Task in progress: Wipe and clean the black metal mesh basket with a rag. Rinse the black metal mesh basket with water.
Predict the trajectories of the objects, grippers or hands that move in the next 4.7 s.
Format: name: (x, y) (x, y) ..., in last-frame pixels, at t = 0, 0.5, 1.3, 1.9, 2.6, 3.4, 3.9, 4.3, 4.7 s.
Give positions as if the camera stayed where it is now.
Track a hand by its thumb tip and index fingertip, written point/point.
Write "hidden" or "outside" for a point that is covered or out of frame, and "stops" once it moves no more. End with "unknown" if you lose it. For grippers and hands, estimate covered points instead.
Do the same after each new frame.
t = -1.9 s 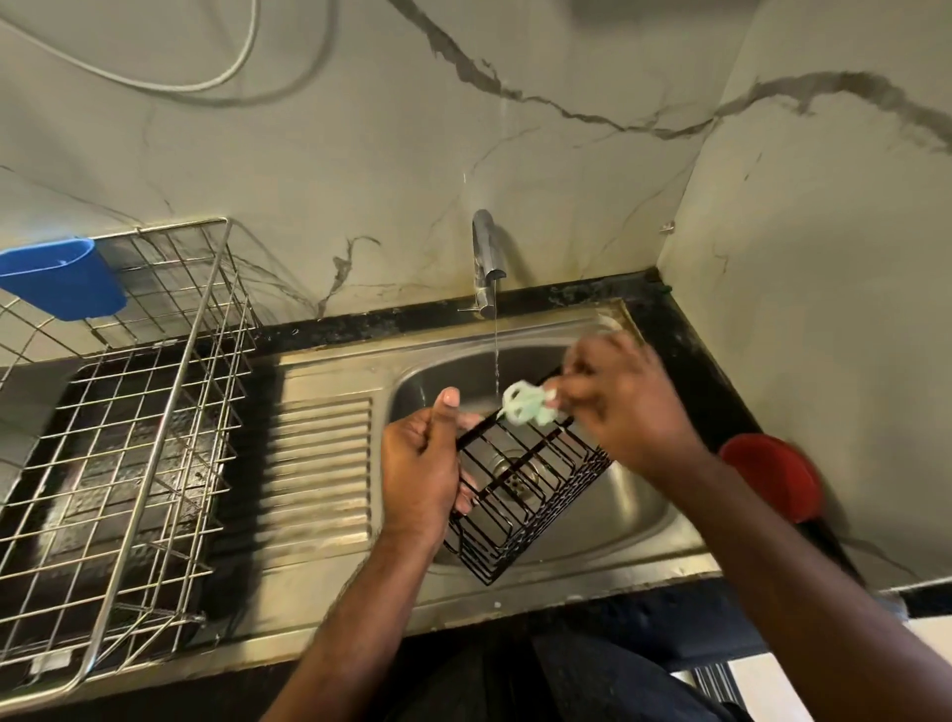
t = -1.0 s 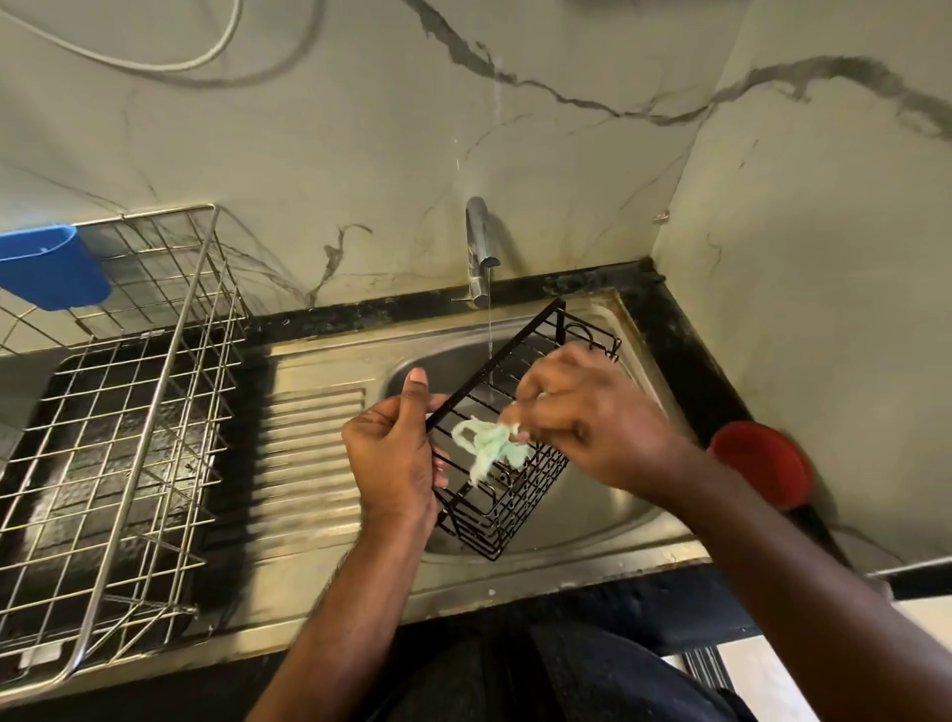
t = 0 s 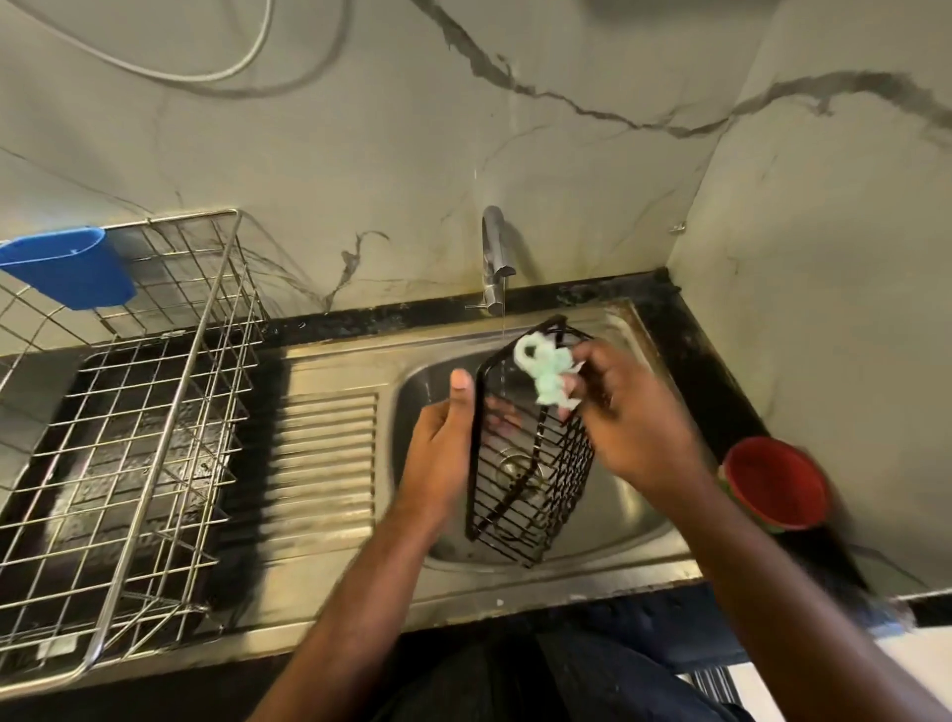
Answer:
black wire mesh basket: (533, 444) (509, 433) (549, 437) (632, 418) (572, 416) (481, 388) (497, 374) (496, 367) (489, 366)
pale green rag: (546, 369) (541, 399) (624, 375) (766, 451) (776, 482) stops
left hand: (466, 371)/(515, 409) (458, 378)/(470, 413) (478, 385)/(472, 428) (549, 368)/(544, 391) (493, 381)/(494, 399) (437, 369)/(459, 390) (474, 348)/(481, 372) (473, 345)/(493, 367) (468, 350)/(479, 369)
right hand: (565, 386)/(555, 365) (562, 398)/(551, 375) (647, 377)/(629, 345) (807, 437)/(790, 416) (681, 419)/(668, 425) (500, 294)/(483, 291) (498, 288)/(484, 301) (487, 355)/(475, 350) (495, 287)/(479, 298)

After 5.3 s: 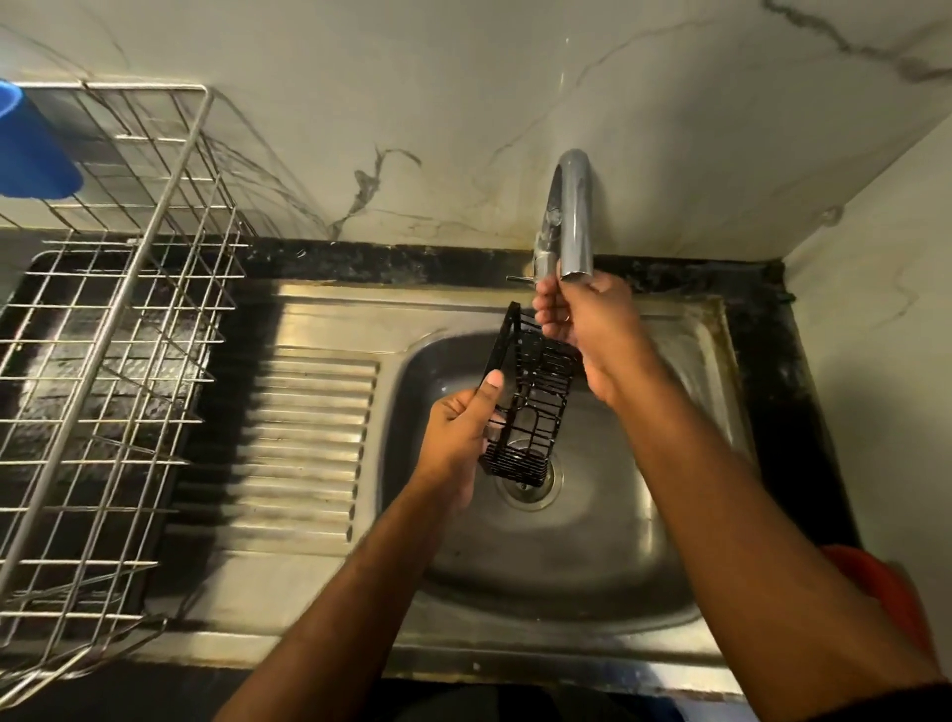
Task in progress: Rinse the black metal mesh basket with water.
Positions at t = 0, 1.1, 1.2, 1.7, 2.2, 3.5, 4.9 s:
black wire mesh basket: (530, 399) (534, 395) (529, 396) (507, 414) (518, 415) (546, 441) (528, 451)
left hand: (500, 377)/(500, 423) (518, 357)/(514, 400) (512, 360)/(511, 404) (485, 384)/(489, 425) (491, 373)/(484, 424) (502, 375)/(546, 423) (497, 383)/(512, 380)
right hand: (559, 284)/(537, 294) (655, 295)/(573, 315) (658, 296)/(568, 309) (644, 268)/(553, 291) (656, 240)/(559, 285) (600, 405)/(595, 409) (557, 398)/(565, 376)

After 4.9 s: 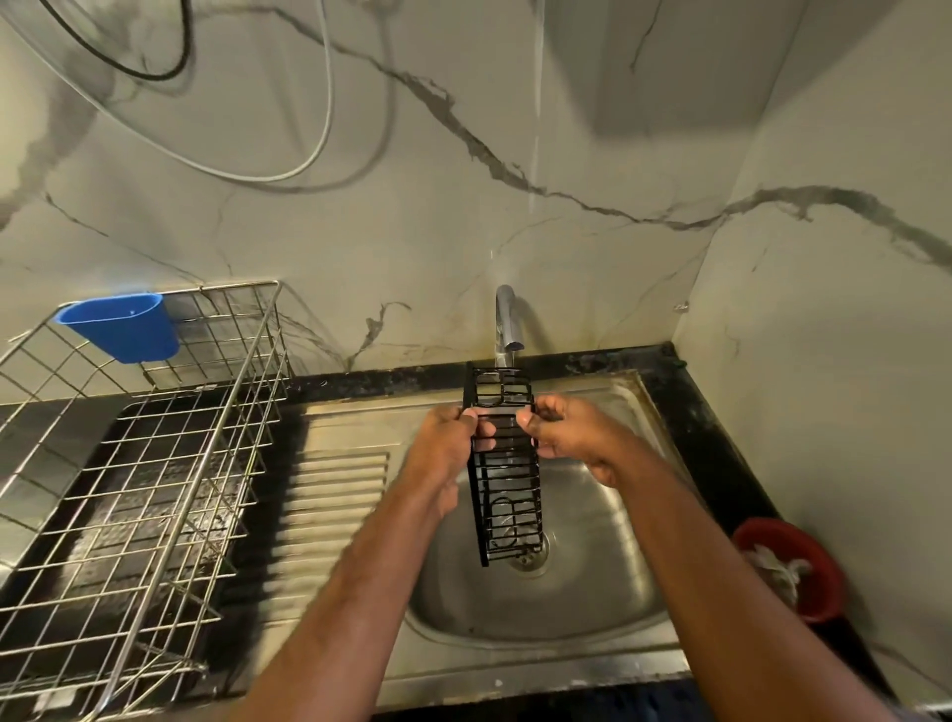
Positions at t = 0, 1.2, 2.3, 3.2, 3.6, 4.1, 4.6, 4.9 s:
black wire mesh basket: (504, 462) (504, 456) (515, 450) (501, 450) (509, 442) (512, 469) (512, 448) (509, 462)
left hand: (475, 411)/(485, 411) (479, 421)/(496, 416) (485, 428)/(504, 423) (494, 436)/(512, 431) (513, 435)/(526, 428) (514, 424)/(531, 434) (452, 387)/(439, 366) (455, 381)/(461, 391)
right hand: (516, 419)/(522, 413) (534, 412)/(523, 401) (541, 410)/(529, 398) (543, 410)/(532, 386) (557, 400)/(539, 381) (525, 416)/(526, 391) (537, 434)/(536, 406) (542, 430)/(537, 404)

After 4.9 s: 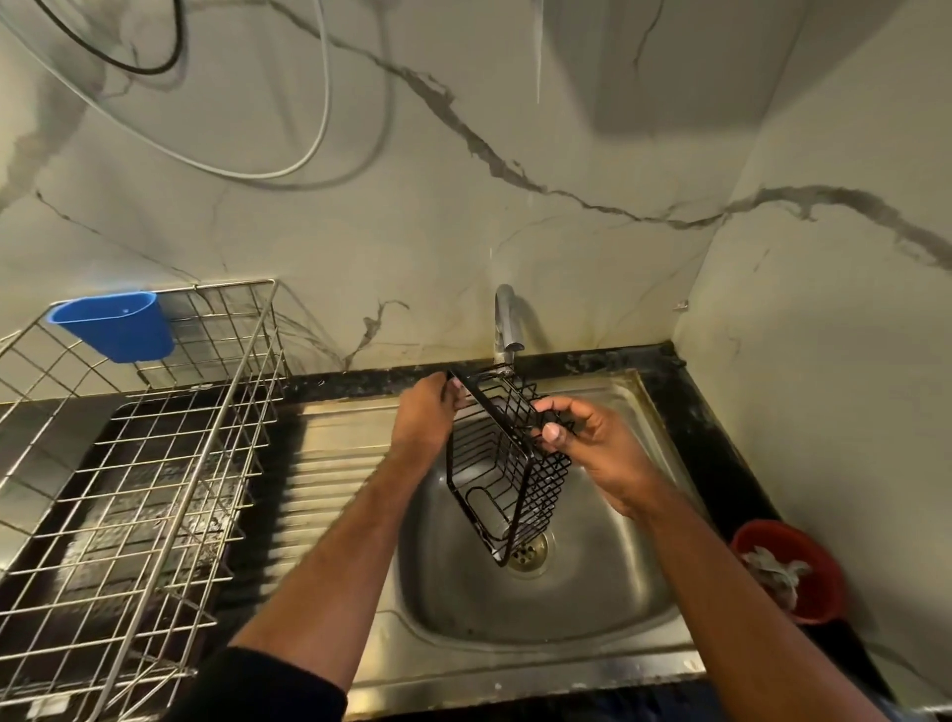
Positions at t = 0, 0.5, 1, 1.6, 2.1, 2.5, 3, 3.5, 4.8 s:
black wire mesh basket: (509, 464) (522, 450) (552, 434) (548, 445) (543, 437) (536, 436) (537, 426) (541, 418) (516, 420)
left hand: (455, 382)/(460, 392) (459, 385)/(462, 407) (489, 400)/(495, 413) (492, 414)/(491, 416) (485, 405)/(486, 418) (477, 404)/(476, 417) (480, 401)/(482, 418) (487, 403)/(489, 415) (465, 413)/(463, 419)
right hand: (543, 433)/(538, 406) (543, 408)/(579, 364) (602, 407)/(603, 357) (599, 407)/(596, 394) (598, 397)/(591, 385) (584, 388)/(581, 376) (587, 383)/(580, 373) (592, 382)/(588, 365) (565, 381)/(561, 365)

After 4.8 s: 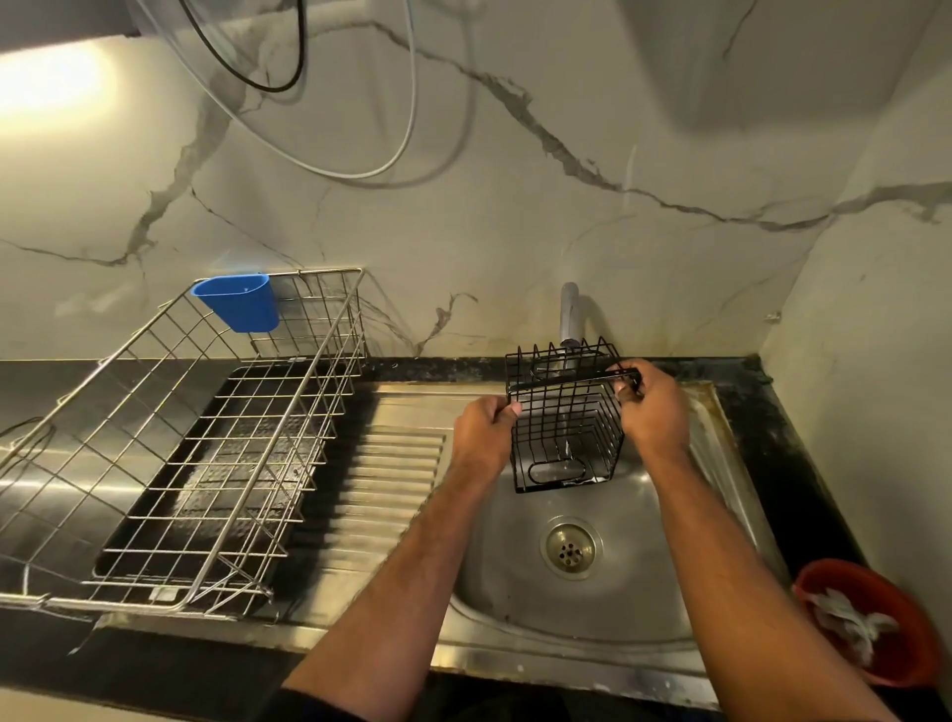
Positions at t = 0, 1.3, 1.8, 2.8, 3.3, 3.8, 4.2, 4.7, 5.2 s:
black wire mesh basket: (565, 415) (555, 417) (549, 417) (541, 418) (532, 424) stops
left hand: (515, 402)/(514, 408) (510, 401)/(508, 406) (507, 402)/(505, 412) (501, 404)/(499, 413) (494, 407)/(493, 420) (501, 397)/(492, 420) (507, 408)/(498, 419) (511, 420)/(500, 429) (509, 430)/(498, 433)
right hand: (620, 382)/(618, 365) (608, 389)/(613, 363) (605, 385)/(607, 361) (598, 380)/(599, 359) (589, 383)/(590, 361) (595, 376)/(605, 355) (594, 376)/(597, 354) (599, 376)/(594, 354) (598, 383)/(593, 359)

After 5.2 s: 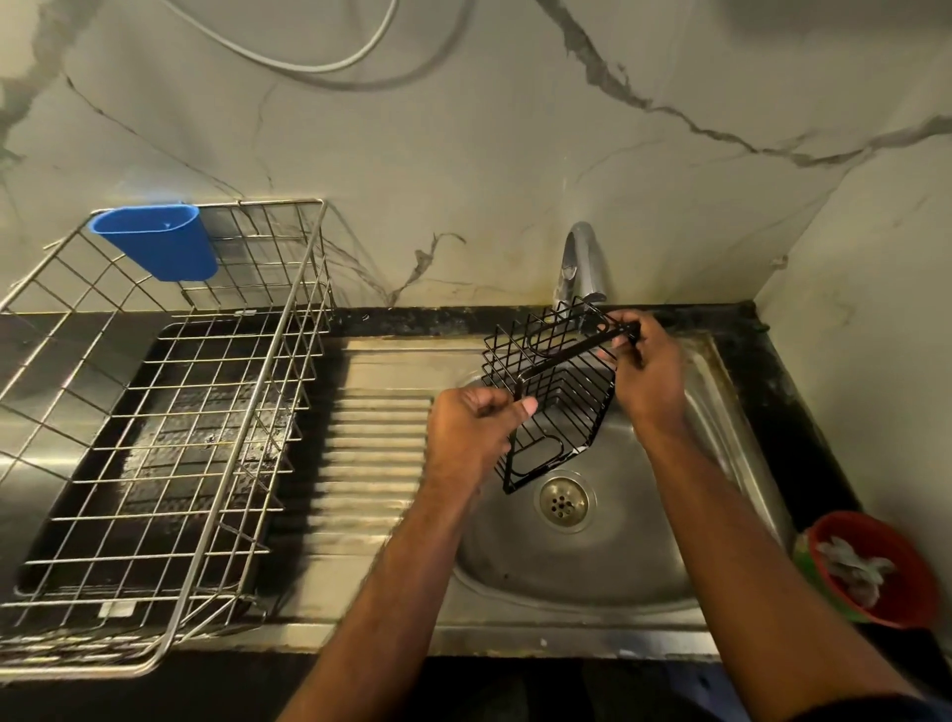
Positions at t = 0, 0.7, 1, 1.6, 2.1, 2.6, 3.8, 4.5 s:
black wire mesh basket: (550, 393) (558, 382) (558, 381) (557, 388) (570, 388) (576, 386) (538, 374) (516, 352)
left hand: (533, 402)/(515, 403) (487, 345)/(466, 340) (517, 338)/(512, 340) (535, 334)/(538, 373) (550, 355)/(536, 404) (571, 387)/(547, 423) (522, 395)/(527, 399) (485, 398)/(498, 380)
right hand: (620, 342)/(615, 315) (626, 336)/(626, 313) (612, 334)/(612, 310) (603, 331)/(599, 312) (593, 323)/(589, 306) (587, 321)/(583, 309) (600, 320)/(577, 338) (574, 404)/(576, 385)

